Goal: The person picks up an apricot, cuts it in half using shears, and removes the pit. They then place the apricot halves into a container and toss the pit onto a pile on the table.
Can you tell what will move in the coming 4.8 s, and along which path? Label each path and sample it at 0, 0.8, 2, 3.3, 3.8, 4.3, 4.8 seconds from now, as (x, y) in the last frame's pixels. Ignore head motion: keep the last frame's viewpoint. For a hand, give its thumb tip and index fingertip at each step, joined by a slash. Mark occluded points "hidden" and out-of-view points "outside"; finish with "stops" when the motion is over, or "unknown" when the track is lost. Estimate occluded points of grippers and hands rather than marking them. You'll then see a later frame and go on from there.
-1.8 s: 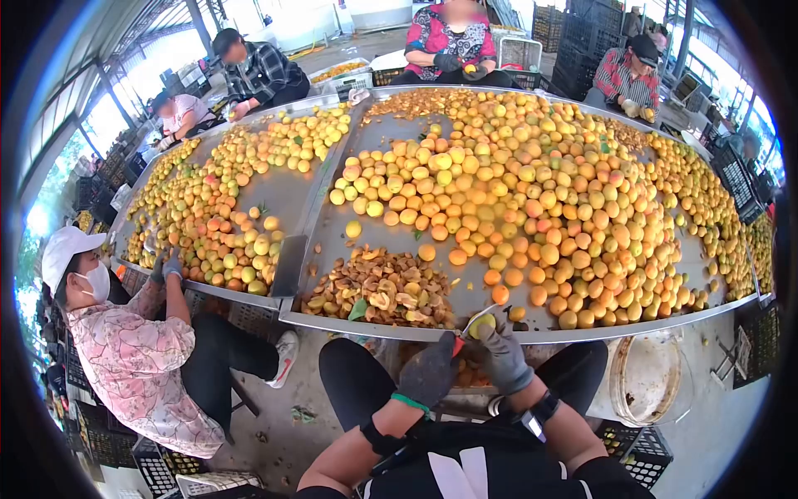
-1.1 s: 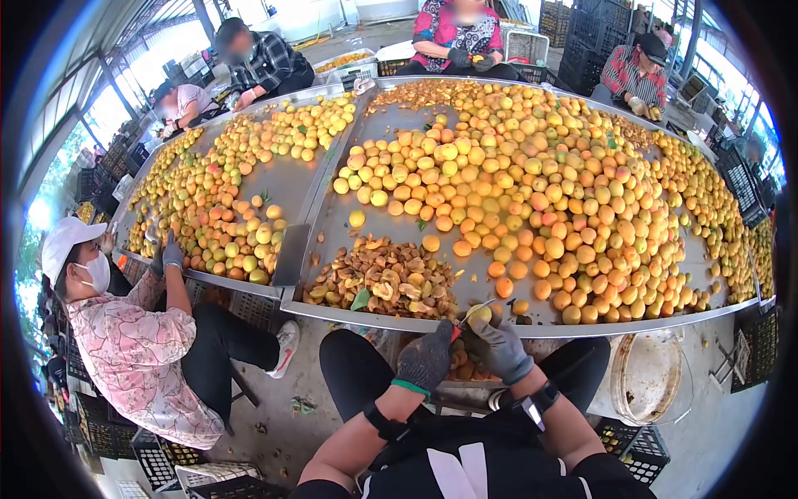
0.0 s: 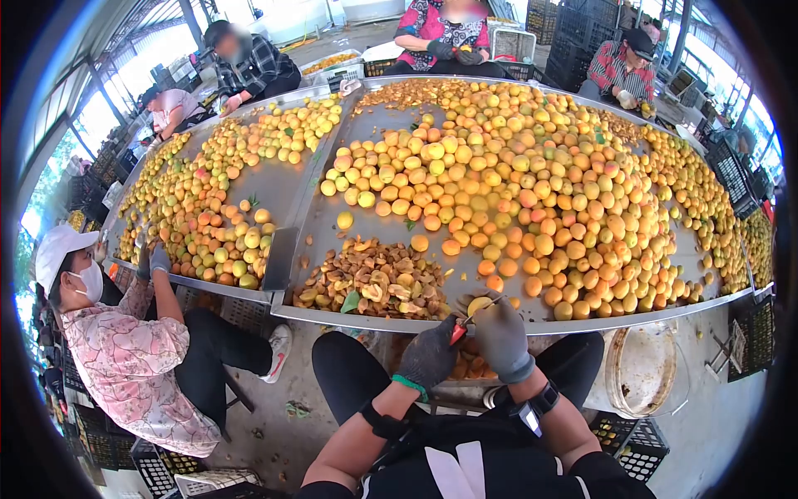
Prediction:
curved knife with red handle: (461, 327) (453, 325) (462, 307) (404, 319) (400, 310) (365, 301) (376, 313)
yellow-green apricot: (480, 308) (470, 309) (474, 310) hidden (446, 373) (463, 355) (462, 357)
left hand: (457, 342)/(449, 321) (448, 339)/(442, 319) (459, 326)/(466, 284) (429, 337)/(427, 312) (437, 327)/(438, 297) (389, 287)/(392, 272) (403, 306)/(407, 297)
right hand: (481, 313)/(474, 295) (478, 305)/(462, 302) (471, 321)/(466, 305) (483, 359)/(482, 351) (441, 364)/(425, 358) (462, 339)/(453, 338) (459, 354)/(450, 347)

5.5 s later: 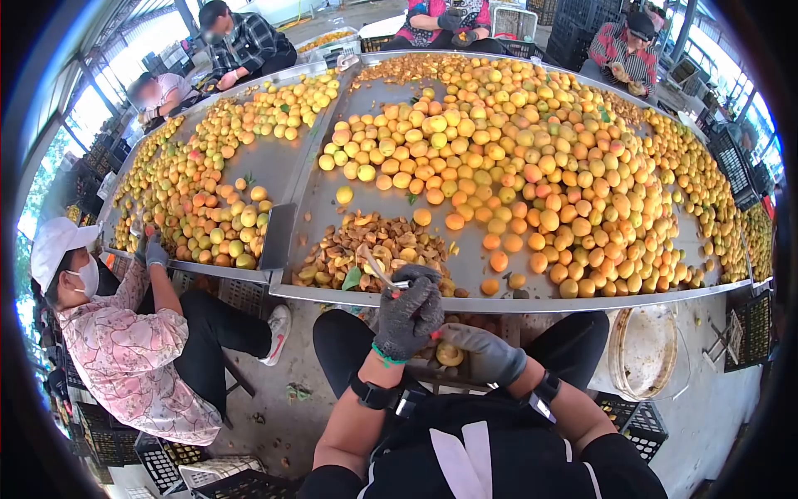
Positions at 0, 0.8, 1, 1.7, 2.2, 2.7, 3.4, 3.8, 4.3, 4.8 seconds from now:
curved knife with red handle: (393, 288) (385, 293) (384, 294) (380, 290) (393, 289) (382, 278) (378, 273) (381, 262) (379, 288) (375, 291)
yellow-green apricot: (450, 353) (461, 336) (461, 336) (459, 341) (452, 345) (453, 336) (451, 357) (450, 331) (452, 339) (453, 338)
left hand: (425, 285)/(432, 275) (406, 275)/(417, 273) (405, 277)/(416, 278) (402, 279)/(413, 282) (418, 278)/(422, 283) (395, 268)/(405, 274) (385, 271)/(407, 274) (405, 251)/(416, 254) (414, 282)/(413, 280) (404, 281)/(407, 279)
right hand: (450, 328)/(431, 339) (453, 345)/(448, 311) (450, 345)/(448, 312) (445, 351)/(444, 320) (437, 359)/(436, 335) (436, 349)/(439, 327) (442, 379)/(439, 344) (461, 321)/(437, 321) (467, 317)/(437, 331) (466, 325)/(439, 327)

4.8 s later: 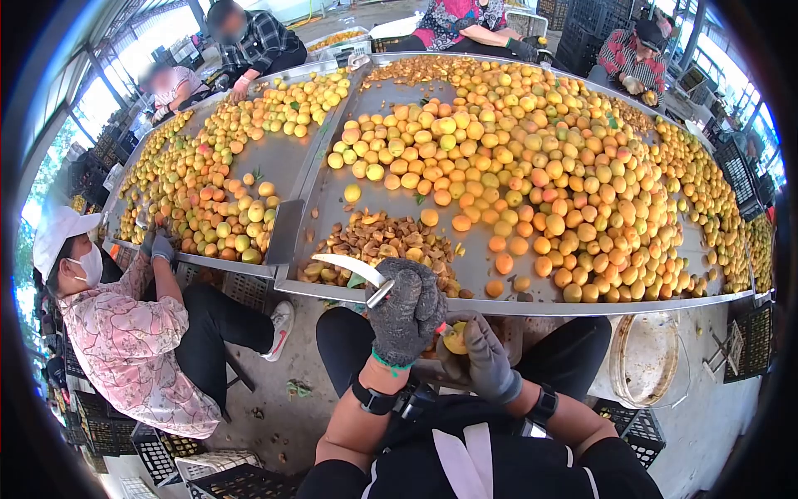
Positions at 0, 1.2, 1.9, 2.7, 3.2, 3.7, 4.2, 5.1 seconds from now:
curved knife with red handle: (383, 287) (392, 256) (372, 237) (349, 275) (391, 295) (443, 318) (476, 316) (471, 331)
yellow-green apricot: (458, 337) (455, 331) (440, 279) hidden hidden hidden hidden hidden
yellow apricot: hidden hidden hidden hidden hidden (495, 313) (504, 310) (499, 331)
left hand: (412, 278)/(415, 276) (424, 249)/(426, 252) (381, 216)/(390, 227) (362, 258)/(369, 267) (411, 287)/(414, 294) (456, 313)/(450, 312) (472, 343)/(470, 327) (470, 353)/(461, 330)
right hand: (471, 324)/(444, 326) (470, 318)/(446, 314) (450, 264)/(435, 285) (483, 341)/(486, 323) (503, 234)/(504, 222) (499, 300)/(482, 294) (518, 299)/(499, 292) (484, 350)/(489, 322)

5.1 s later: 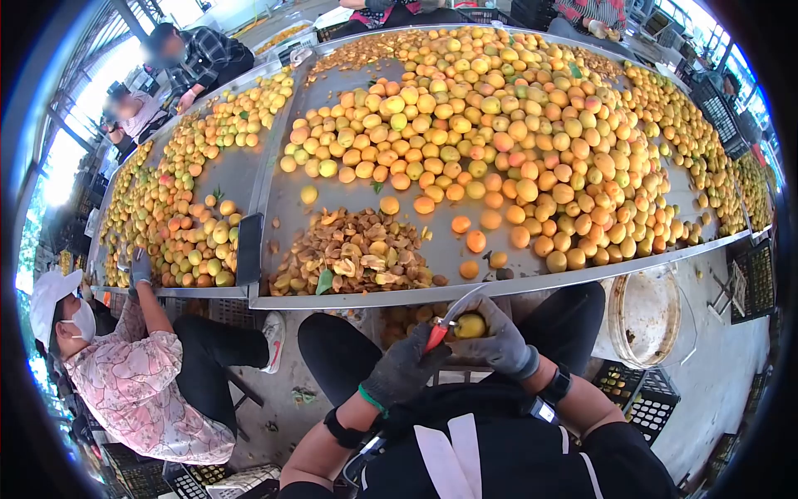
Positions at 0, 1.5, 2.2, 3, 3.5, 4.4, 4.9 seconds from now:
curved knife with red handle: (443, 326) (399, 302) (441, 335) (434, 341) (424, 317) (432, 309) (432, 307)
yellow apricot: (469, 326) (479, 309) (489, 312) (468, 327) (453, 305) (454, 293) (445, 291)
left hand: (444, 350)/(432, 326) (428, 335)/(425, 317) (449, 354)/(443, 328) (439, 349)/(429, 341) (442, 329)/(433, 320) (450, 322)/(443, 312) (433, 319)/(425, 300)
right hand: (455, 348)/(457, 318) (463, 330)/(466, 302) (471, 343)/(470, 307) (452, 352)/(451, 320) (445, 317)/(435, 298) (450, 300)/(437, 287) (446, 291)/(430, 278)

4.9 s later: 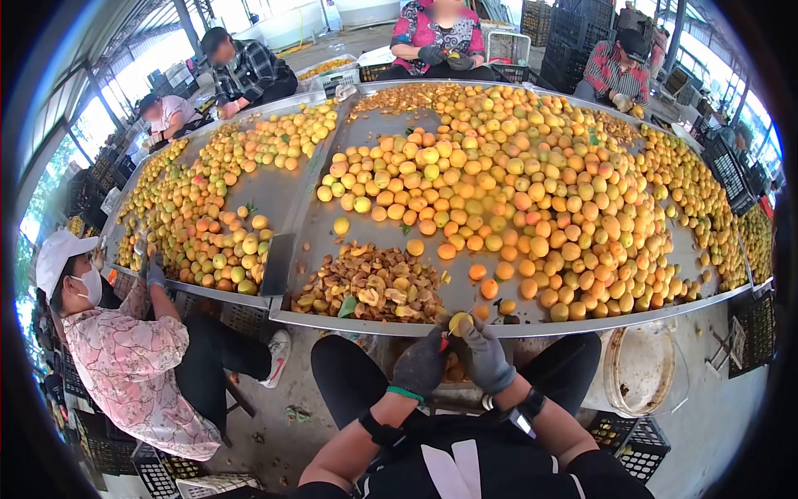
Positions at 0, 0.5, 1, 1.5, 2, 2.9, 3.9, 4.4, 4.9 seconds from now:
curved knife with red handle: (445, 339) (437, 343) (446, 336) (449, 341) (441, 329) (405, 311) (391, 321) (373, 317) (384, 319)
yellow apricot: (460, 324) (454, 331) (463, 322) (467, 331) (465, 324) (443, 372) (443, 381) (443, 368) (444, 369)
left hand: (445, 350)/(439, 333) (434, 349)/(434, 334) (436, 342)/(436, 314) (449, 350)/(455, 309) (441, 342)/(450, 307) (438, 326)/(436, 326) (416, 318)/(425, 316) (393, 308)/(407, 306) (412, 311)/(417, 316)
right hand: (462, 324)/(448, 313) (456, 331)/(441, 323) (459, 324)/(448, 313) (461, 337)/(454, 325) (464, 328)/(455, 318) (445, 365)/(430, 361) (438, 365)/(428, 369) (433, 377)/(427, 358) (432, 374)/(428, 362)

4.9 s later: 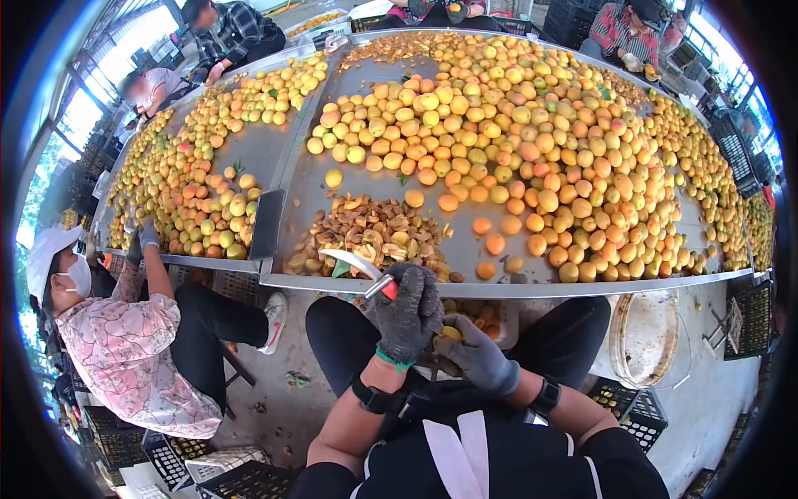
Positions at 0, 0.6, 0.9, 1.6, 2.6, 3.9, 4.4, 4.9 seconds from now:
curved knife with red handle: (382, 281) (385, 273) (394, 278) (401, 272) (410, 266) (296, 197) (350, 283) (395, 308)
yellow apricot: (450, 336) (443, 340) (442, 342) (448, 336) (445, 333) (431, 267) hidden hidden
left hand: (413, 272)/(419, 276) (419, 269)/(424, 281) (429, 274)/(434, 286) (436, 268)/(439, 279) (445, 269)/(446, 282) (316, 166)/(329, 175) (374, 270)/(374, 279) (419, 310)/(420, 321)
right hand: (436, 342)/(432, 328) (442, 341)/(432, 325) (438, 339)/(430, 331) (437, 345)/(438, 326) (440, 334)/(438, 324) (433, 261)/(424, 259) (467, 341)/(464, 330) (549, 212)/(550, 196)

